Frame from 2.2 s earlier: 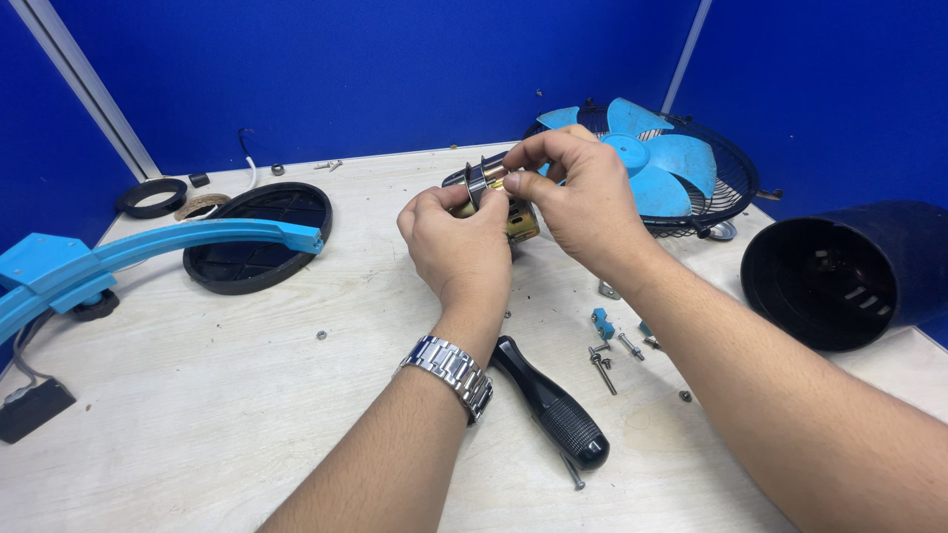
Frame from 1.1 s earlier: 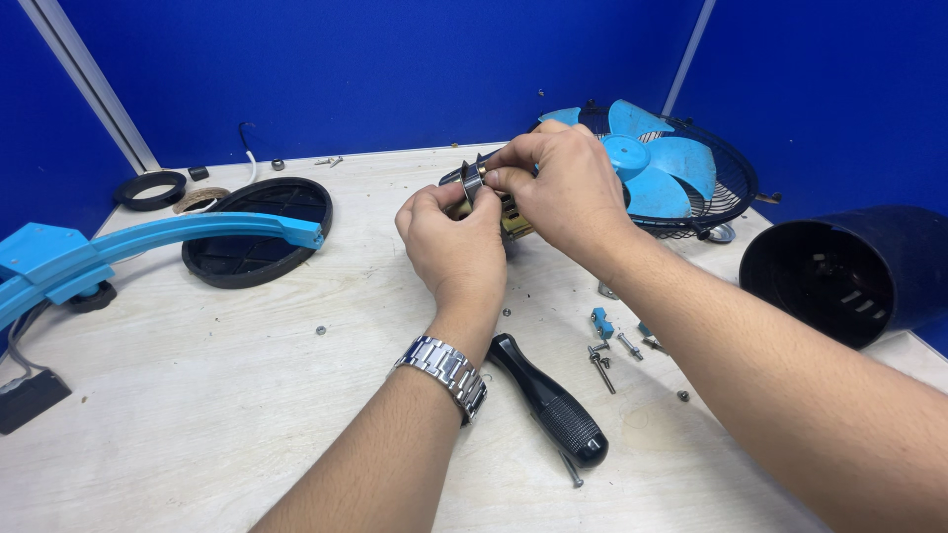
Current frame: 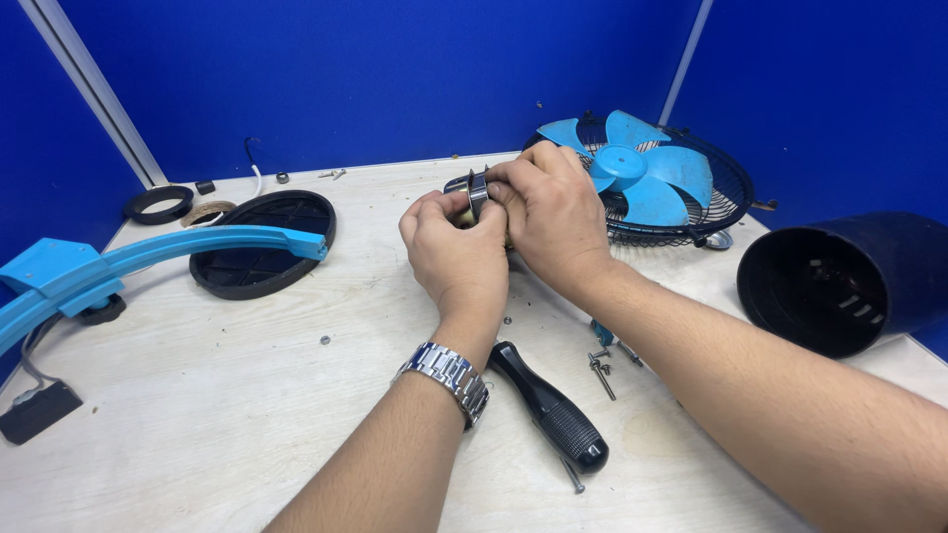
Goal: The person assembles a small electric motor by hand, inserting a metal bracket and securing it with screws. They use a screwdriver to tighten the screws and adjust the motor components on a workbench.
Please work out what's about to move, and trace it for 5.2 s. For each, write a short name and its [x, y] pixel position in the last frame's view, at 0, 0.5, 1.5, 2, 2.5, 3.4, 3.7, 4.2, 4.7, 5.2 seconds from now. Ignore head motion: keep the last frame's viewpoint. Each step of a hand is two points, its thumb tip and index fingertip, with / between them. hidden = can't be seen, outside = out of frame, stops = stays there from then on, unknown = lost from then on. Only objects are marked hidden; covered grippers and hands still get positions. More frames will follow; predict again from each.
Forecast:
left hand: [492, 203]/[469, 205] [490, 198]/[465, 205] [475, 197]/[453, 204] [470, 199]/[452, 206] [477, 199]/[455, 205] [487, 201]/[463, 205] stops
right hand: [492, 188]/[493, 182] [501, 186]/[510, 188] [476, 184]/[474, 183] [486, 176]/[469, 165] [491, 186]/[471, 177] [490, 185]/[486, 179] [493, 191]/[494, 182] [495, 182]/[490, 179] [502, 184]/[497, 178] [499, 194]/[497, 169]

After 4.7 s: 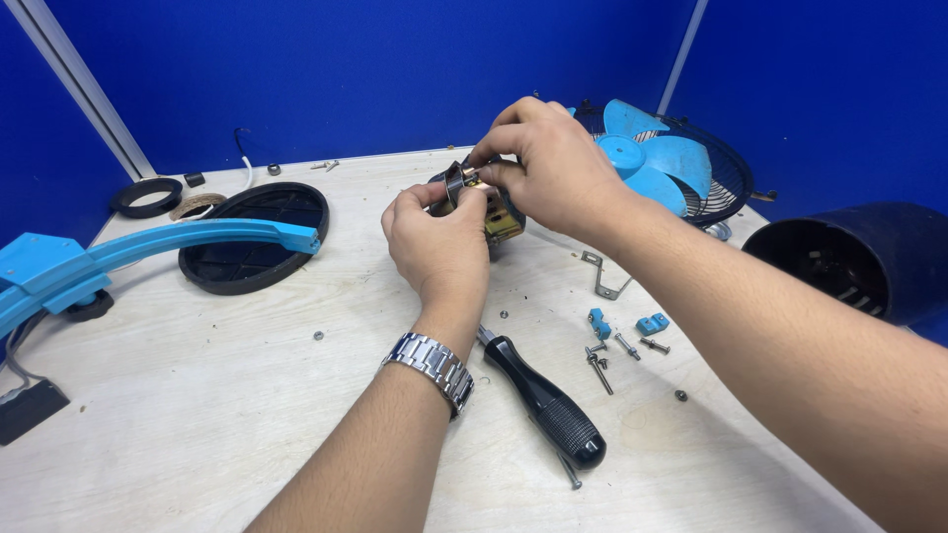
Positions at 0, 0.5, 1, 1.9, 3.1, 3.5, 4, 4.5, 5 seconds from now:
small brass and steel electric motor: [477, 204] [477, 205] [478, 208] [476, 206] [462, 201] [461, 202] [452, 205] [461, 199] [460, 196]
right hand: [483, 173]/[478, 167] [481, 183]/[478, 157] [484, 181]/[487, 174] [480, 179]/[484, 176] [470, 174]/[465, 169] [475, 178]/[482, 181] [463, 179]/[460, 172] [490, 164]/[473, 158] [485, 179]/[473, 176]

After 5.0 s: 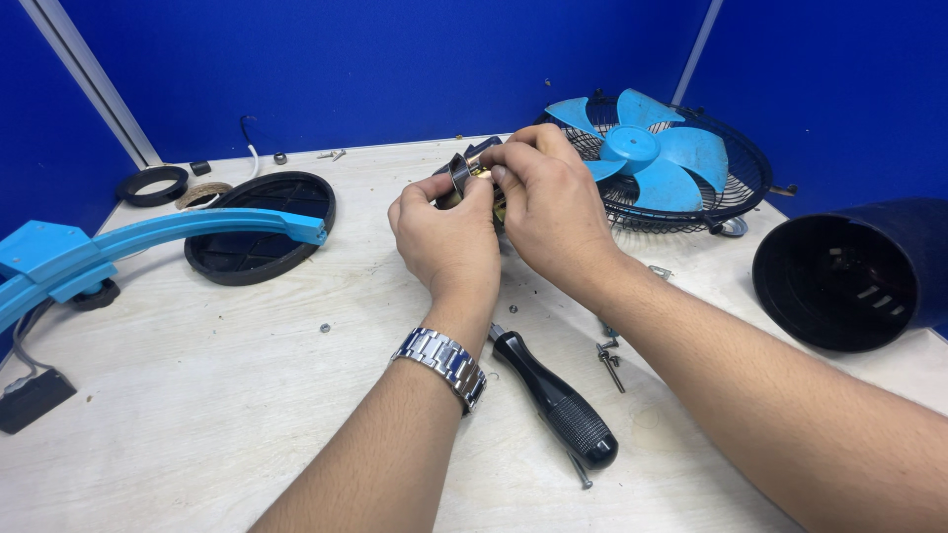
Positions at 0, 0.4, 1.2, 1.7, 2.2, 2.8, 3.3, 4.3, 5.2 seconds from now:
right hand: [503, 169]/[490, 166] [502, 173]/[487, 166] [482, 163]/[486, 159] [501, 136]/[494, 133] [507, 175]/[491, 157] [519, 170]/[494, 152] [519, 174]/[492, 159] [537, 180]/[484, 159] [554, 180]/[496, 163]

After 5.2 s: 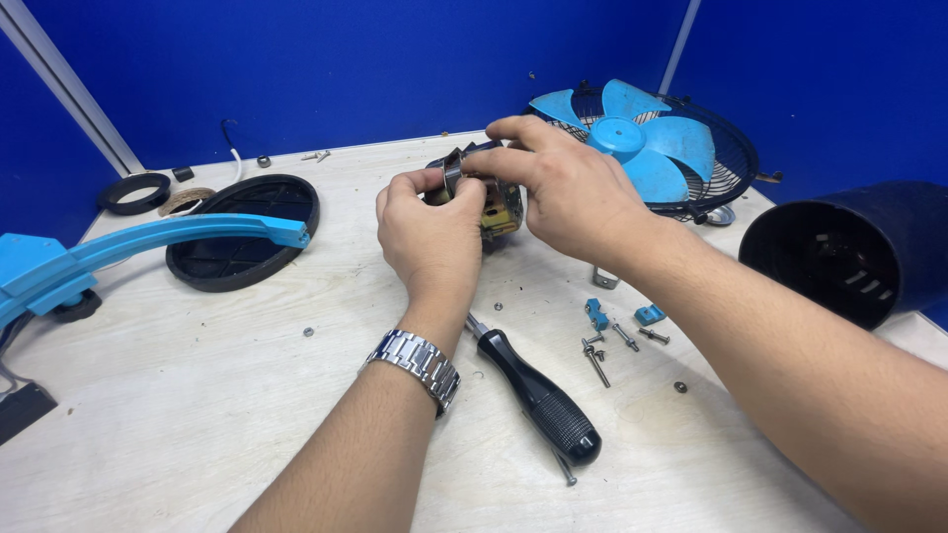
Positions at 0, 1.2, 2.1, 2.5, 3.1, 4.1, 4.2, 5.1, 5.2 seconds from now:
left hand: [474, 183]/[445, 182] [487, 190]/[458, 187] [493, 194]/[465, 193] [495, 195]/[466, 191] [491, 197]/[463, 194] [491, 207]/[460, 196] [490, 205]/[459, 197] [502, 211]/[468, 200] [502, 211]/[468, 199]
right hand: [535, 176]/[476, 161] [540, 204]/[490, 163] [551, 233]/[499, 168] [547, 237]/[503, 173] [545, 237]/[498, 179] [550, 248]/[503, 188] [551, 254]/[503, 188] [550, 256]/[510, 189] [550, 253]/[511, 191]

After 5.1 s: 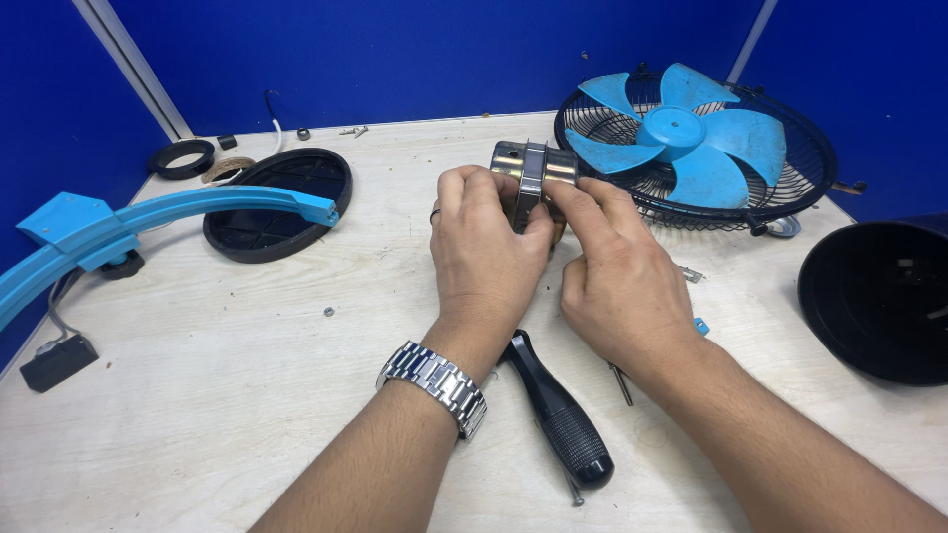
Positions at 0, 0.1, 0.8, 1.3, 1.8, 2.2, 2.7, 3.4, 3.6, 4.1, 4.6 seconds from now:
small brass and steel electric motor: [530, 187] [532, 186] [530, 188] [530, 190] [531, 190] [528, 192] [523, 186] [506, 225] [504, 231] [473, 213] [473, 215]
black-handled screwdriver: [554, 398] [554, 398] [554, 398] [554, 398] [554, 398] [554, 398] [554, 398] [554, 398] [554, 398] [573, 404] [675, 319]
left hand: [547, 212]/[512, 198] [547, 212]/[512, 197] [544, 214]/[512, 197] [543, 215]/[510, 198] [548, 216]/[512, 199] [543, 218]/[509, 199] [543, 213]/[511, 195] [519, 230]/[526, 186] [522, 230]/[533, 194] [527, 238]/[508, 168] [519, 248]/[512, 172]
right hand: [595, 265]/[558, 188] [595, 263]/[559, 191] [588, 273]/[554, 186] [590, 272]/[555, 198] [584, 273]/[557, 199] [579, 280]/[554, 195] [575, 225]/[573, 161] [561, 241]/[566, 157] [567, 233]/[577, 150] [557, 431]/[582, 400] [668, 319]/[668, 308]

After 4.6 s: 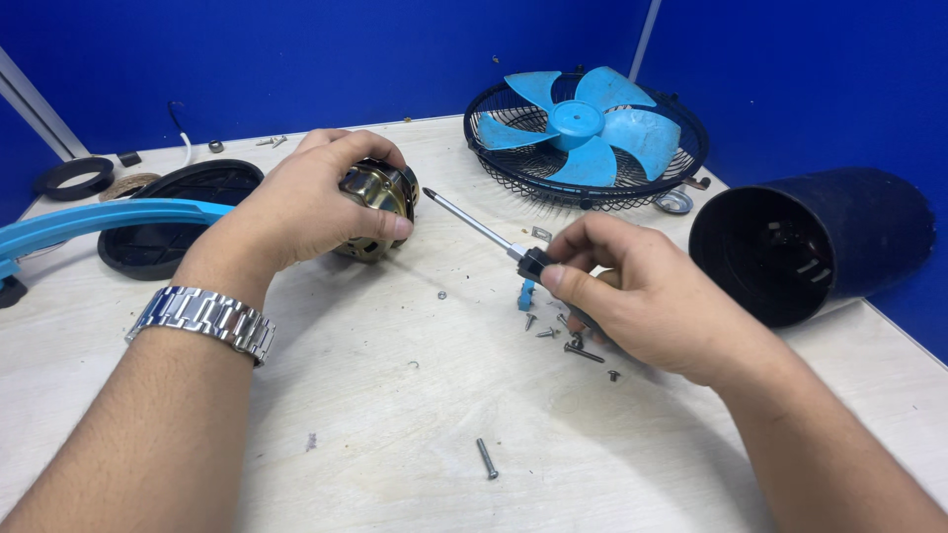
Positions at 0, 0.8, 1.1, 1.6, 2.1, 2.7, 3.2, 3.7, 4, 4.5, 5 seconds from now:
black-handled screwdriver: [566, 289] [520, 264] [518, 259] stops
left hand: [414, 235]/[406, 166] [439, 211]/[379, 160] [439, 208]/[383, 157] [440, 209]/[385, 159] [437, 208]/[385, 160] [433, 208]/[383, 161] [427, 216]/[385, 162] stops
right hand: [549, 285]/[555, 278] [510, 308]/[508, 251] [504, 299]/[502, 244] [511, 303]/[509, 247] [501, 292]/[515, 245] [516, 292]/[523, 241] [516, 299]/[516, 242] [524, 299]/[520, 244] stops

